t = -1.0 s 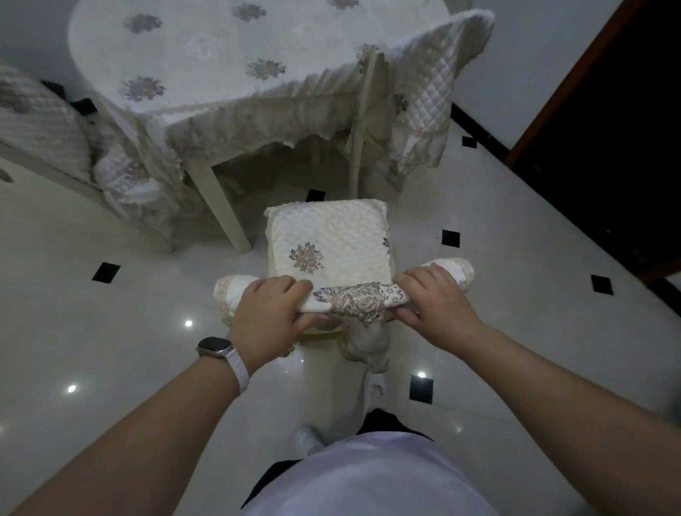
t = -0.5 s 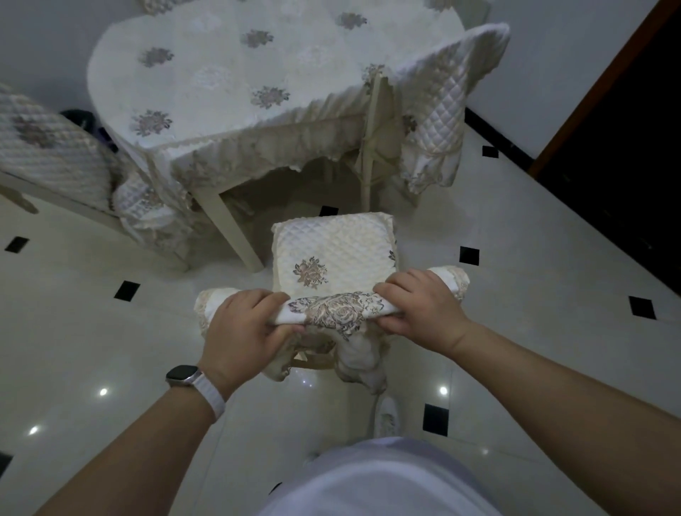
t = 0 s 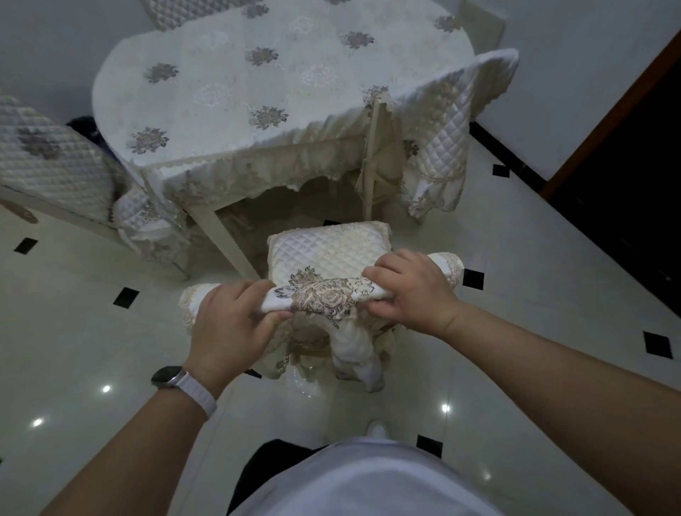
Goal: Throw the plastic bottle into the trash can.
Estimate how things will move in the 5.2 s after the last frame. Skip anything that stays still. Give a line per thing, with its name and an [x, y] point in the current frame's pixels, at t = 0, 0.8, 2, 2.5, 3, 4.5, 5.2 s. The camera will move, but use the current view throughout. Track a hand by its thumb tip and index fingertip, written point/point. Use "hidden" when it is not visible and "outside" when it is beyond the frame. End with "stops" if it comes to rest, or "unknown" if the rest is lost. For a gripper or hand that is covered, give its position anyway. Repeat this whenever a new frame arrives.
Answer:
dining chair with white quilted floral cover: [328, 296] [310, 246] [278, 207] [287, 178] [298, 154] [299, 142] [307, 134]
left hand: [289, 305]/[270, 289] [263, 243]/[251, 229] [253, 205]/[242, 198] [263, 176]/[252, 172] [273, 153]/[260, 152] [278, 138]/[267, 140] [287, 127]/[276, 124]
right hand: [361, 298]/[368, 276] [335, 238]/[347, 223] [315, 197]/[321, 184] [320, 165]/[324, 156] [321, 136]/[323, 130] [324, 123]/[325, 121] [333, 116]/[334, 111]

